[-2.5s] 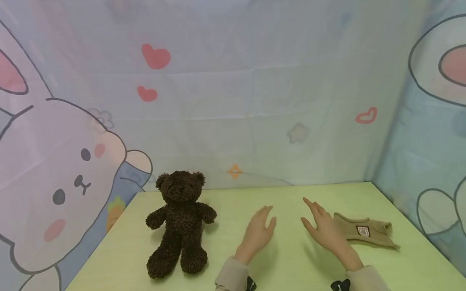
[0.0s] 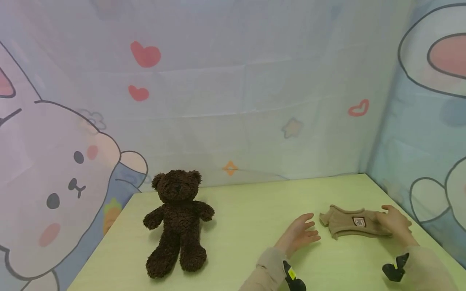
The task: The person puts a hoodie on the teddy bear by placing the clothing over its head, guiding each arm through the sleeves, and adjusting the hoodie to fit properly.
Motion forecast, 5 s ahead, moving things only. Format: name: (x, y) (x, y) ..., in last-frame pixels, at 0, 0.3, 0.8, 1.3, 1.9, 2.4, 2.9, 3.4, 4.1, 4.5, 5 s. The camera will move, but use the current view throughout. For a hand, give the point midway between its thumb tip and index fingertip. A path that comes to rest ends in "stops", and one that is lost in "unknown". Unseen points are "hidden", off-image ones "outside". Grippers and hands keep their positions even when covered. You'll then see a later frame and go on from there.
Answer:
small beige sweater with badge: (354, 221) (352, 221) (342, 221) (341, 222) (333, 218) (315, 215) (292, 208) (264, 201) (244, 196) (227, 186) (198, 185)
left hand: (305, 210) (307, 210) (305, 210) (307, 208) (304, 214) (288, 210) (269, 203) (244, 197) (219, 194) (204, 184) (174, 182)

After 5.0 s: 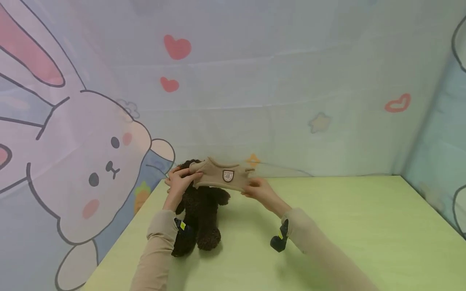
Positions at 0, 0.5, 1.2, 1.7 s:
small beige sweater with badge: (221, 175) (200, 175) (199, 180) (206, 181)
left hand: (198, 171) (180, 175) (179, 175) (183, 176)
right hand: (241, 182) (222, 176) (222, 182) (225, 184)

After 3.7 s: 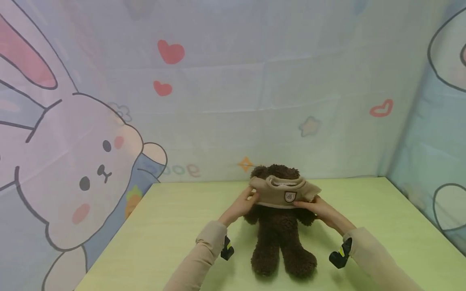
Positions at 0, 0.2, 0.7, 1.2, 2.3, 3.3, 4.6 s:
small beige sweater with badge: (284, 194) (284, 194) (285, 192) (281, 167) (276, 164) (275, 157) (275, 155)
left hand: (257, 185) (258, 188) (261, 181) (252, 162) (256, 164) (254, 159) unknown
right hand: (293, 193) (292, 192) (294, 192) (292, 165) (287, 161) stops

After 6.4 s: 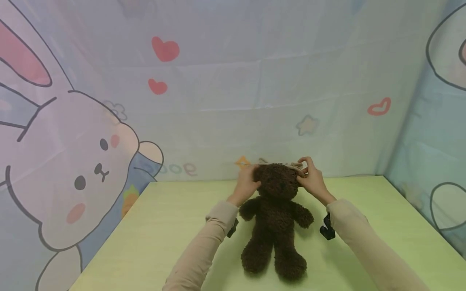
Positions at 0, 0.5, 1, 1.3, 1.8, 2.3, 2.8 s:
small beige sweater with badge: (293, 167) (290, 167) (290, 167) (280, 172) (279, 183) (278, 193) (276, 198)
left hand: (258, 171) (265, 175) (266, 174) (266, 180) (266, 192) (258, 191) (254, 177)
right hand: (291, 169) (294, 176) (290, 173) (289, 180) (291, 193) (292, 194) (288, 174)

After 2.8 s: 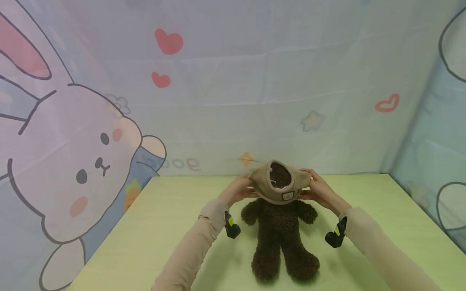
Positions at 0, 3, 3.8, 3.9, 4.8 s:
left hand: (257, 174) (257, 166) (266, 181) (266, 187) (267, 193)
right hand: (292, 171) (291, 163) (289, 177) (289, 181) (283, 192)

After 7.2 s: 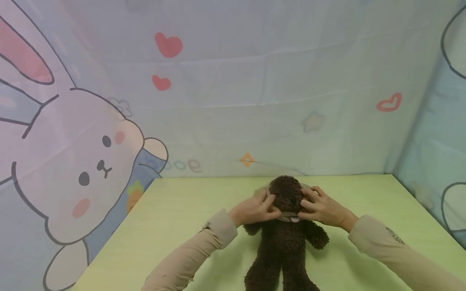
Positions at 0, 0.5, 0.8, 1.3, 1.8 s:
dark brown teddy bear: (284, 238) (283, 234) (282, 232) (284, 228) (284, 224)
small beige sweater with badge: (288, 217) (284, 213) (284, 211) (284, 205) (283, 204)
left hand: (269, 203) (265, 201) (266, 195) (260, 181) (261, 174)
right hand: (297, 207) (292, 205) (293, 202) (297, 195) (303, 173)

